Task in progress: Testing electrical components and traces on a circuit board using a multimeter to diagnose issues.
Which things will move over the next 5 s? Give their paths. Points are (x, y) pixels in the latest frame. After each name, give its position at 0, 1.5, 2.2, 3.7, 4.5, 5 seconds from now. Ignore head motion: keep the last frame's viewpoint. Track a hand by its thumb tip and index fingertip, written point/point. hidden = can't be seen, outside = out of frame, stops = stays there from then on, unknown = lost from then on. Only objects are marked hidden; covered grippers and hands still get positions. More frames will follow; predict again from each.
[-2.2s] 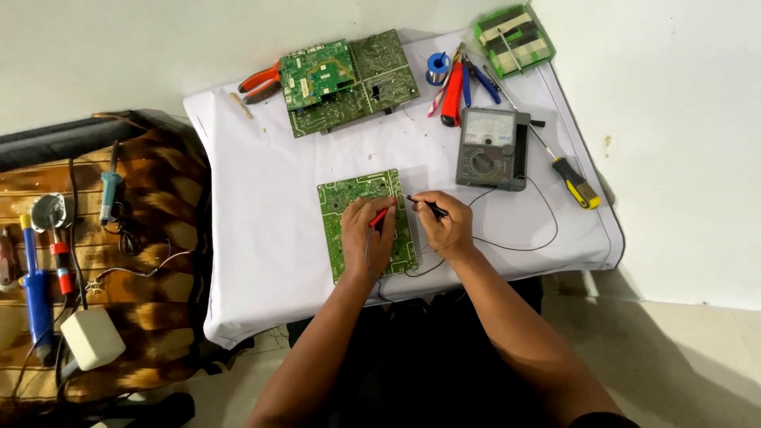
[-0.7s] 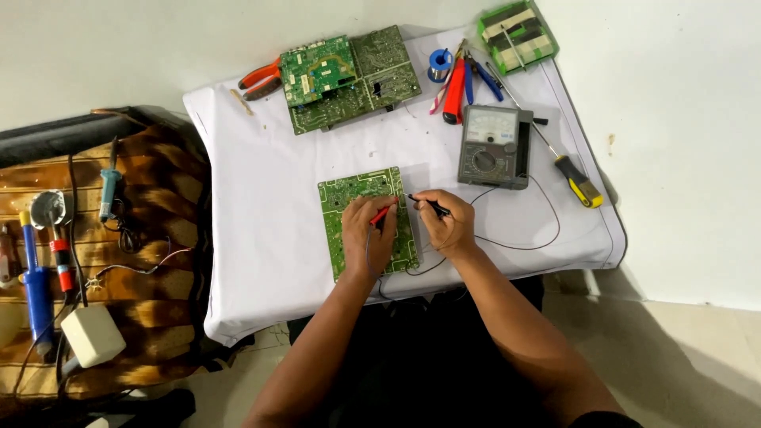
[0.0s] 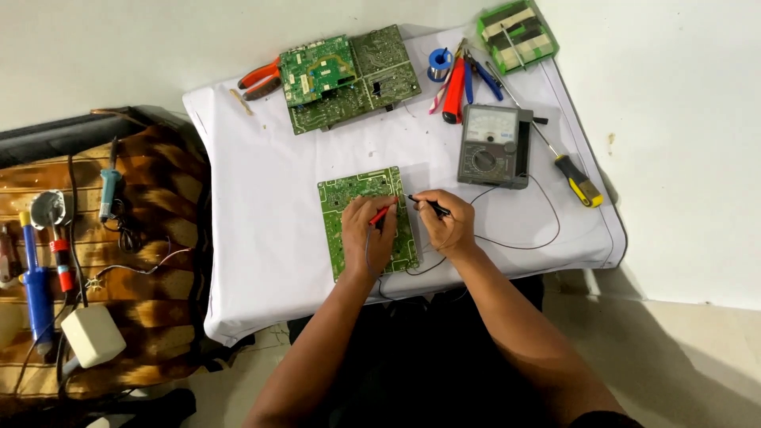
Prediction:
right hand: (420, 198)/(415, 196) (421, 200)/(417, 197) (420, 200)/(416, 198) (424, 206)/(417, 205) (429, 203)/(424, 200) (425, 217)/(420, 217)

